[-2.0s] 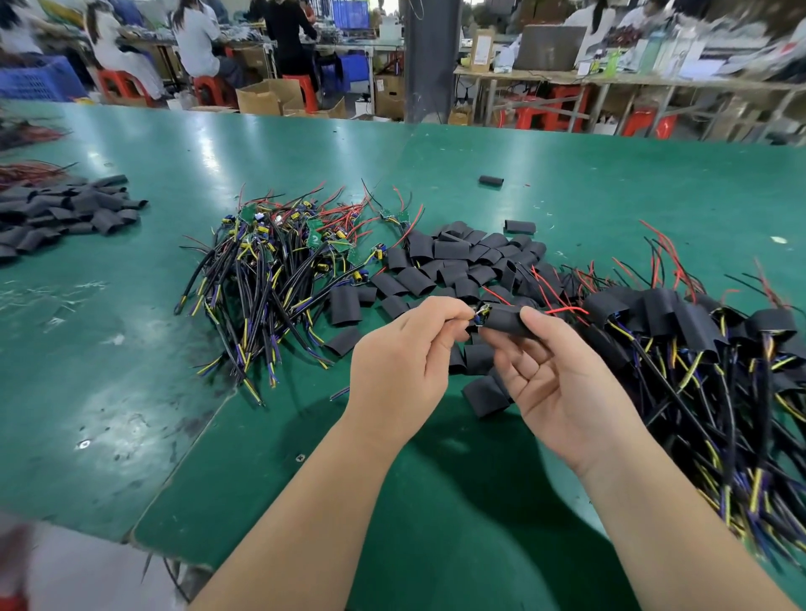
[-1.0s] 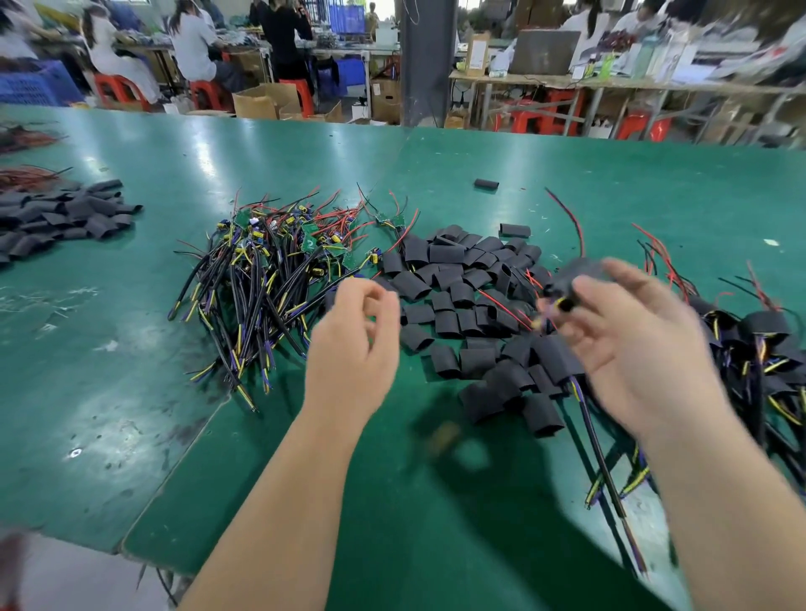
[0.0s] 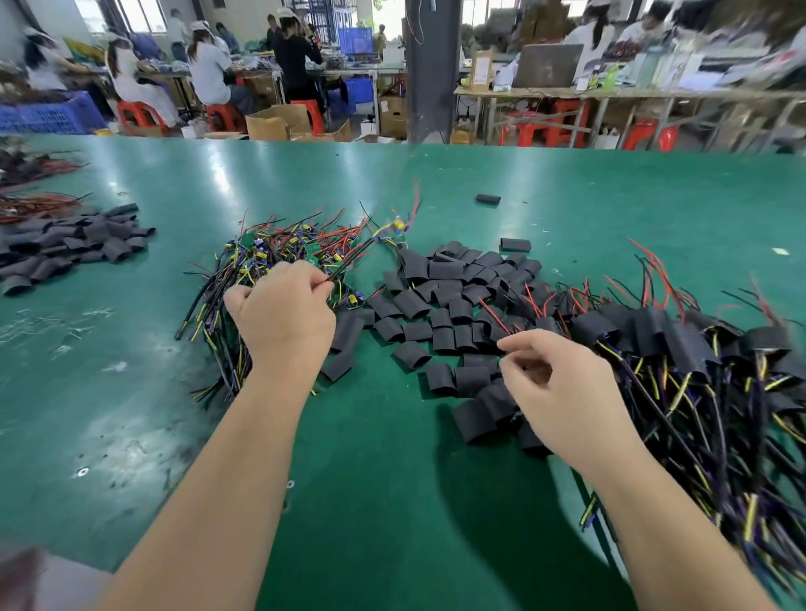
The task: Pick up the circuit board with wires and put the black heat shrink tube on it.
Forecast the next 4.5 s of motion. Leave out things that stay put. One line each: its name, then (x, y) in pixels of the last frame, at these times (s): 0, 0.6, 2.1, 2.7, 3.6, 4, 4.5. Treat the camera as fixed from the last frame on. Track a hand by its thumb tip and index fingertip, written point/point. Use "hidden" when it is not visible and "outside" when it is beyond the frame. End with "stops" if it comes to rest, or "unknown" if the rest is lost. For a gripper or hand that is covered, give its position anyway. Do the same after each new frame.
small circuit board with wires: (397, 227) (496, 354) (426, 326) (426, 331) (441, 345) (449, 348) (458, 350)
black heat shrink tube: hidden hidden (468, 342) (578, 316) (623, 302) (591, 307) (502, 340)
left hand: (316, 278)/(320, 281) (475, 355)/(477, 350) (381, 329)/(397, 325) (386, 334)/(401, 330) (399, 345)/(414, 339) (410, 349)/(420, 344) (426, 349)/(432, 346)
right hand: (506, 364)/(494, 353) (505, 344)/(502, 333) (449, 339)/(453, 319) (570, 322)/(571, 326) (660, 289)/(632, 276) (590, 306)/(599, 273) (503, 342)/(510, 326)

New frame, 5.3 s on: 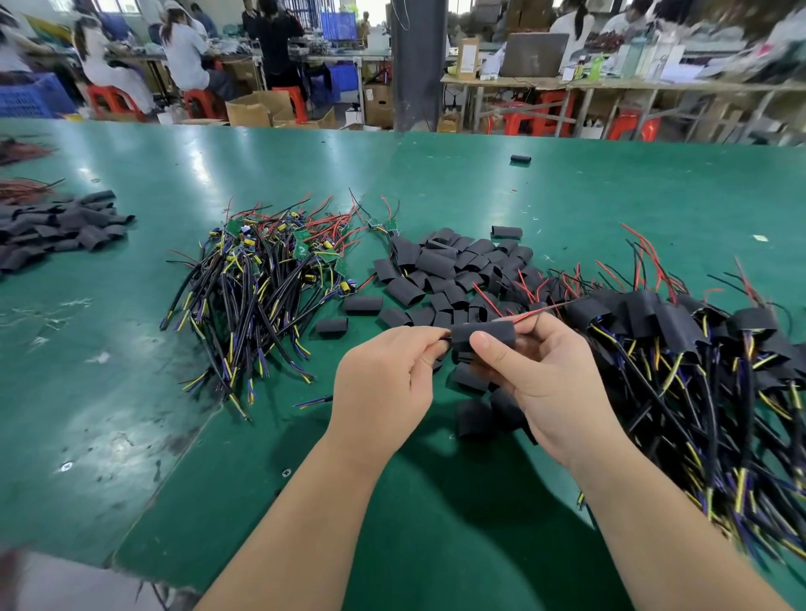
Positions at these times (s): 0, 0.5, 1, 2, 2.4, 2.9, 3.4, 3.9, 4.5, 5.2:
small circuit board with wires: (479, 336) (476, 340) (486, 337) (478, 354) (505, 326) hidden hidden hidden hidden hidden
black heat shrink tube: (482, 335) (479, 340) (488, 337) (479, 354) (507, 324) (535, 403) stops
small circuit board with wires: (346, 286) (346, 286) (346, 286) (346, 286) (346, 286) (346, 286) (357, 289) (484, 300) (489, 326) (435, 303)
left hand: (433, 340)/(439, 332) (432, 337)/(437, 333) (437, 334)/(446, 326) (442, 350)/(451, 350) (458, 344)/(452, 358) (322, 338)/(314, 300) (307, 310)/(314, 291) (427, 306)/(444, 303) (458, 351)/(441, 344) (407, 317)/(408, 328)
right hand: (476, 344)/(493, 332) (465, 358)/(474, 307) (479, 361)/(491, 321) (460, 364)/(463, 336) (499, 336)/(498, 301) (642, 281)/(662, 245) (502, 346)/(492, 344) (513, 315)/(501, 282) (506, 315)/(506, 312) (469, 323)/(433, 295)

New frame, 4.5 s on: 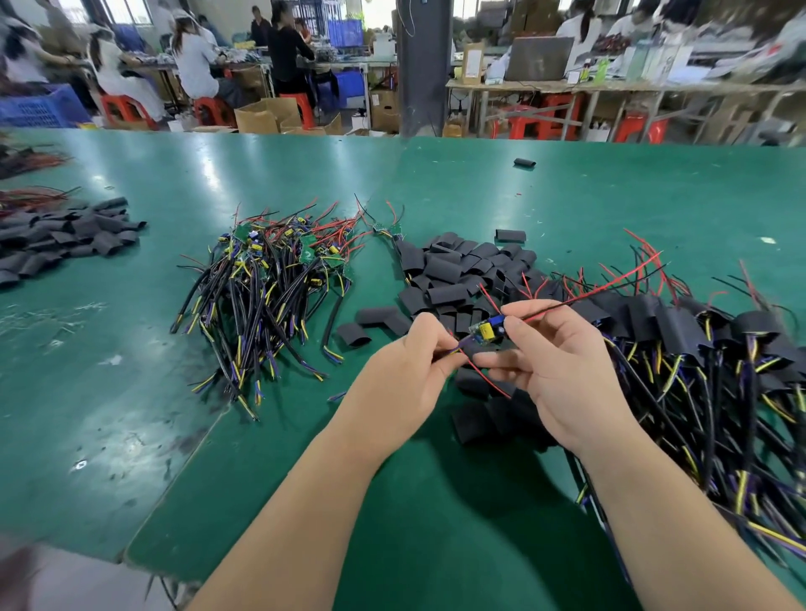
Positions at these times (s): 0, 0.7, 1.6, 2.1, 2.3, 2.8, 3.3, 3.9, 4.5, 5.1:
small circuit board with wires: (490, 329) (431, 306) (423, 307) (433, 315) (443, 320) (456, 331) (467, 332) (497, 339) (495, 328) hidden
black heat shrink tube: hidden hidden (521, 297) (644, 277) (642, 284) (653, 277) (557, 308) (498, 337) (493, 326) (588, 320)
left hand: (459, 353)/(443, 346) (410, 320)/(411, 331) (392, 319)/(399, 325) (398, 326)/(404, 330) (405, 327)/(410, 335) (418, 338)/(422, 342) (428, 335)/(429, 344) (450, 345)/(448, 351) (453, 360)/(446, 324) (431, 352)/(444, 357)
right hand: (507, 318)/(507, 315) (471, 326)/(436, 299) (508, 297)/(517, 293) (657, 281)/(654, 274) (641, 282)/(648, 281) (668, 273)/(657, 269) (553, 315)/(562, 274) (487, 349)/(499, 321) (495, 337)/(503, 320) (579, 334)/(573, 296)

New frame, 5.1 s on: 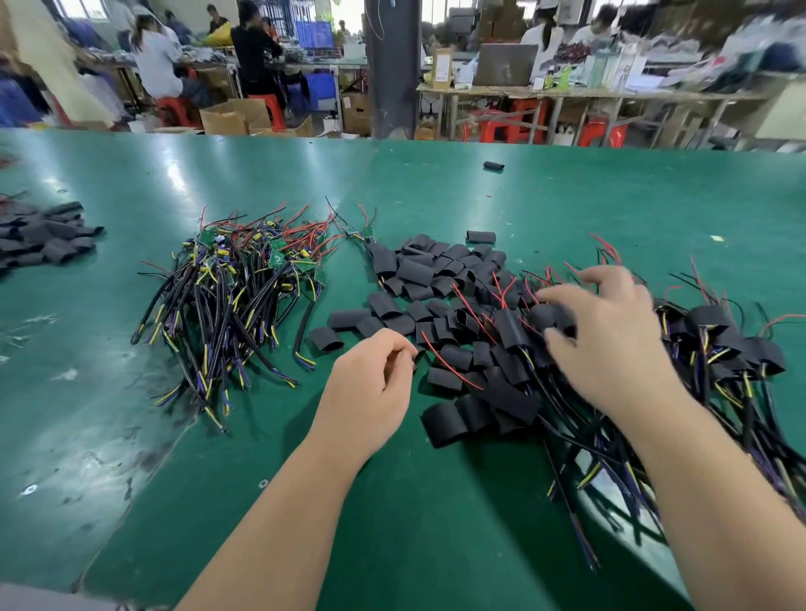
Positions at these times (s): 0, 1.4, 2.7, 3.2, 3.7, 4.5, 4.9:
left hand: (404, 354)/(416, 359) (364, 357)/(359, 330) (278, 315)/(275, 317) (271, 299)/(259, 313) (296, 321)/(287, 320) (448, 352)/(444, 348) (443, 347)/(446, 371)
right hand: (546, 331)/(539, 294) (516, 368)/(523, 375) (555, 371)/(532, 361) (536, 355)/(528, 342) (525, 354)/(515, 338) (484, 318)/(490, 322) (470, 337)/(476, 321)

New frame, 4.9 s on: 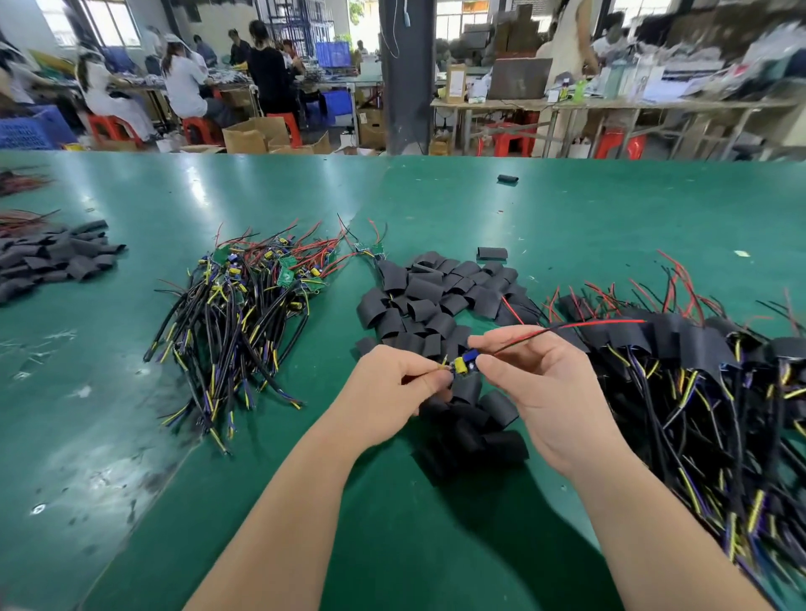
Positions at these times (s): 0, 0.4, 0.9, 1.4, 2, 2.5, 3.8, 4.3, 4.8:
small circuit board with wires: (463, 363) (397, 336) (367, 327) (348, 322) (342, 323) (341, 323) (386, 320) (409, 337) (422, 348)
black heat shrink tube: hidden hidden hidden hidden hidden hidden (504, 355) (540, 355) (617, 310)
left hand: (448, 370)/(451, 395) (389, 349)/(374, 384) (361, 343)/(342, 377) (344, 340)/(331, 375) (336, 342)/(330, 375) (337, 342)/(327, 375) (374, 339)/(363, 367) (392, 348)/(386, 369) (404, 357)/(400, 369)
right hand: (475, 361)/(481, 345) (519, 364)/(509, 349) (392, 343)/(416, 333) (372, 381)/(395, 364) (367, 301)/(392, 254) (409, 294)/(407, 283) (479, 373)/(477, 355) (538, 319)/(518, 338) (642, 299)/(617, 294)

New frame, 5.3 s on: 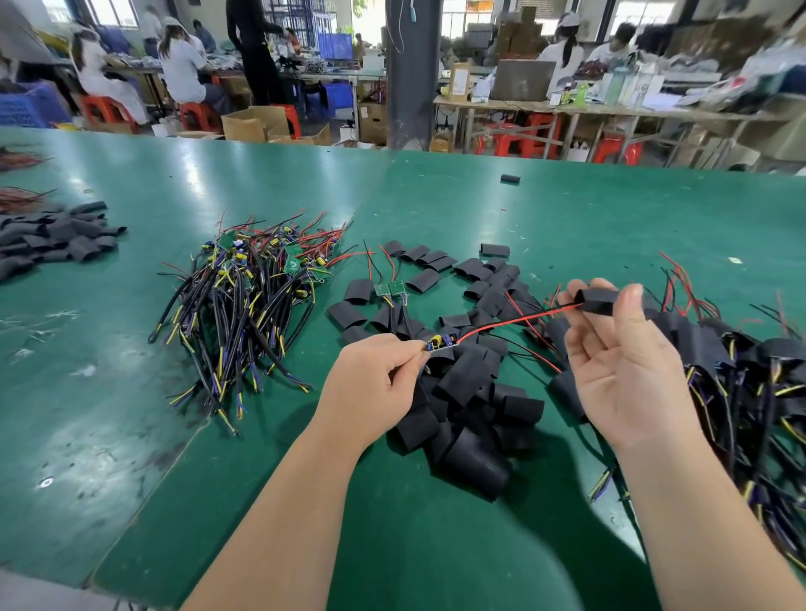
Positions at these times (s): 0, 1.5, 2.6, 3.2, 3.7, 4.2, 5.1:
small circuit board with wires: (441, 341) (472, 344) hidden hidden hidden hidden hidden
black heat shrink tube: (607, 302) (477, 341) (617, 328) hidden hidden hidden hidden
small circuit board with wires: (389, 289) (389, 289) (389, 289) (389, 289) (402, 291) (532, 341) (478, 338)
left hand: (422, 347)/(411, 364) (433, 374)/(432, 377) (279, 349)/(266, 315) (306, 343)/(288, 298) (413, 317)/(393, 323) (439, 366)/(432, 366) (451, 341)/(446, 343)
right hand: (633, 290)/(599, 281) (449, 356)/(481, 290) (597, 329)/(597, 301) (571, 330)/(553, 313) (549, 340)/(532, 331) (543, 316)/(520, 303) (507, 323)/(500, 331)

